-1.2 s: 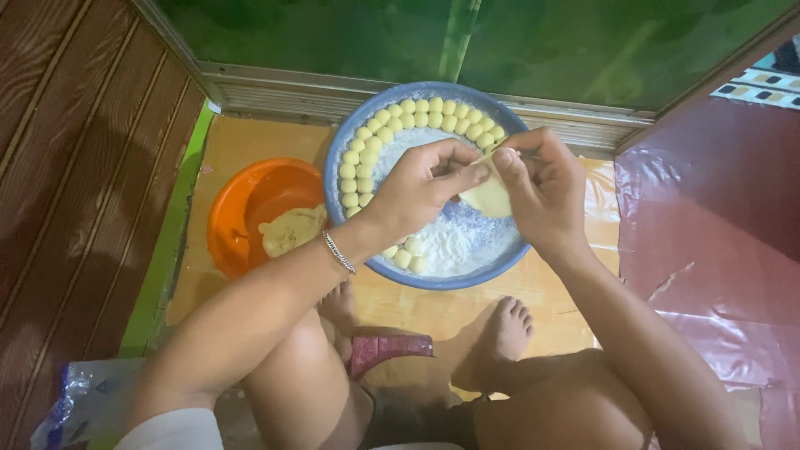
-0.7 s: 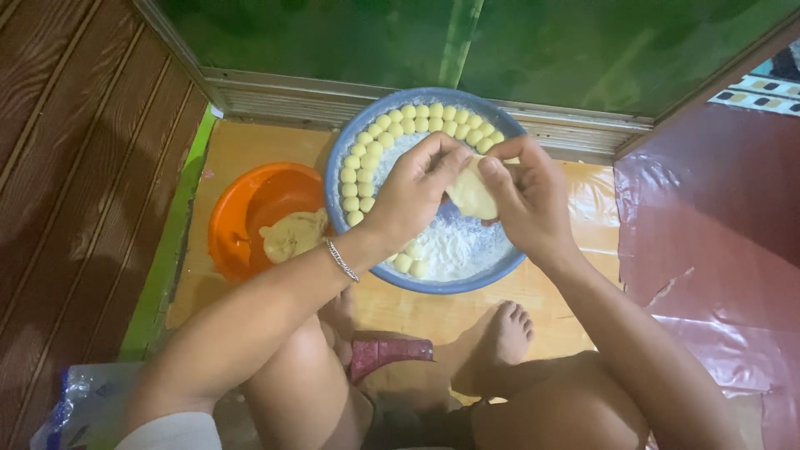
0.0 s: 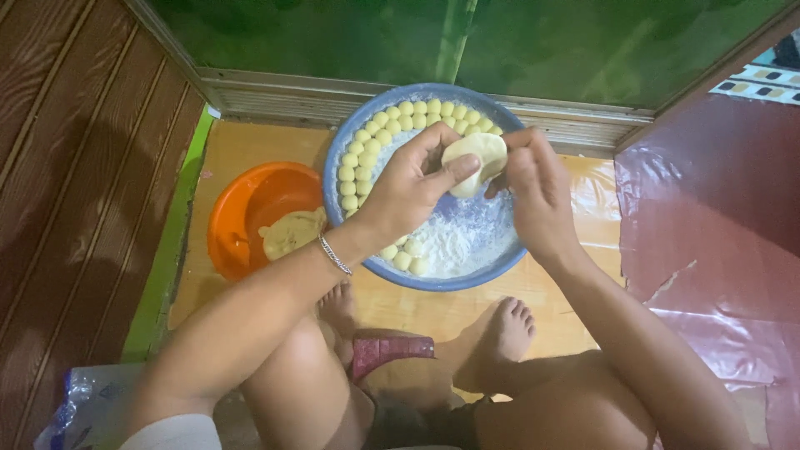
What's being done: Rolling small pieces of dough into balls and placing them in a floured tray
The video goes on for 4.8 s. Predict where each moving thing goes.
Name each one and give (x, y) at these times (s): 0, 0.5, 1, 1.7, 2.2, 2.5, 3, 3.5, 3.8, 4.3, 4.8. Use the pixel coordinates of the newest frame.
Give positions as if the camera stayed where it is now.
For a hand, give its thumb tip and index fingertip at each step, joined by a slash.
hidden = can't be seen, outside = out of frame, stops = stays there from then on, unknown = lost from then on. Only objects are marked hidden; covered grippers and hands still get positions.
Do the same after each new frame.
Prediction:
flattened piece of pale yellow dough: (475, 162) (472, 181) (478, 184) (464, 193) (462, 192) (476, 194) (476, 186) (483, 196) (470, 198) (470, 191) (470, 184)
left hand: (478, 163)/(472, 166) (472, 155)/(476, 162) (469, 159)/(470, 164) (479, 167)/(477, 170) (478, 173)/(470, 165) (475, 166)/(477, 175) (471, 158)/(475, 169) (480, 185)/(480, 180) (483, 189)/(482, 182) (472, 190)/(473, 176) (479, 183)/(477, 178)
right hand: (528, 150)/(495, 149) (499, 152)/(494, 147) (509, 145)/(504, 138) (494, 158)/(480, 162) (511, 158)/(483, 161) (495, 155)/(491, 160) (495, 162)/(498, 159) (499, 157)/(497, 186) (497, 155)/(476, 166) (497, 152)/(474, 165) (503, 154)/(485, 156)

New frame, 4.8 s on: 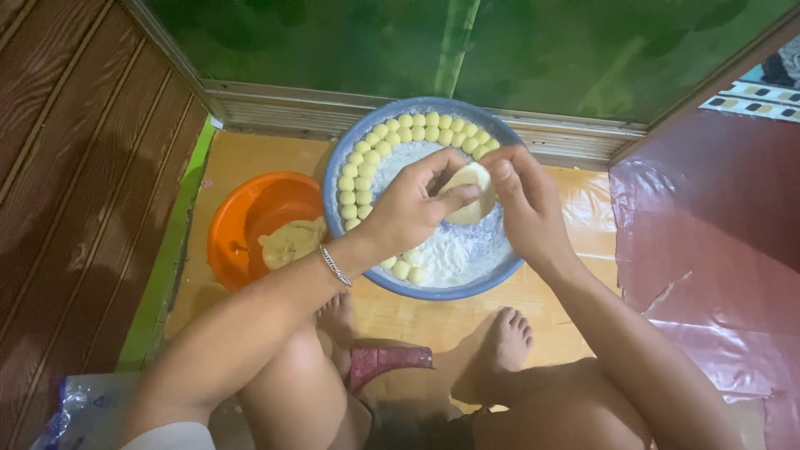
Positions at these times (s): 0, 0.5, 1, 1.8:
left hand: (477, 193)/(475, 187) (475, 177)/(478, 184) (469, 172)/(473, 173) (461, 158)/(459, 155)
right hand: (500, 165)/(483, 166) (493, 166)/(477, 160) (507, 164)/(482, 161) (475, 176)/(476, 175)

